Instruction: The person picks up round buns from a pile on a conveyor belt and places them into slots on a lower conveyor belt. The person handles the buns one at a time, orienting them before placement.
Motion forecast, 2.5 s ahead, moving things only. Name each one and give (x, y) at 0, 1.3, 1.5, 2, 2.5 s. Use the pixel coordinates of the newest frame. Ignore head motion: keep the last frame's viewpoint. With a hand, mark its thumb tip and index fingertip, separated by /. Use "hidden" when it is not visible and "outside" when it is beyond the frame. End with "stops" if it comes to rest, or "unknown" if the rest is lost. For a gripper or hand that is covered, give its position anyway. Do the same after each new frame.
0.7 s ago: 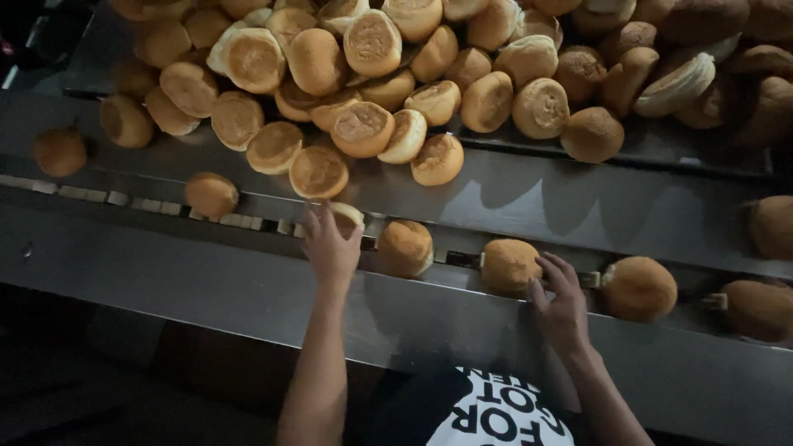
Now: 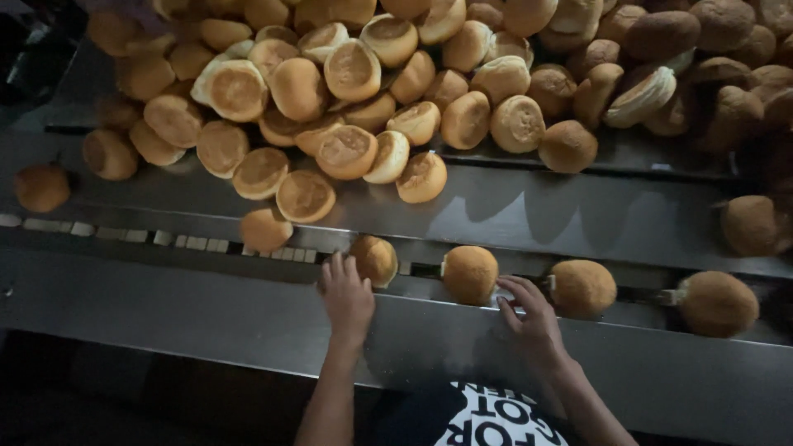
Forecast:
round golden bun: (260, 173) (444, 278) (493, 292) (509, 277) (522, 280)
round golden bun: (265, 230) (265, 230) (265, 230) (419, 243) (415, 268)
left hand: (365, 278)/(353, 258) (402, 281)/(417, 278) (436, 287)/(425, 267) (425, 270)/(415, 232) (390, 234)/(365, 206)
right hand: (500, 303)/(495, 280) (491, 302)/(484, 254) (506, 293)/(507, 256) (517, 276)/(527, 256) (546, 287)/(564, 263)

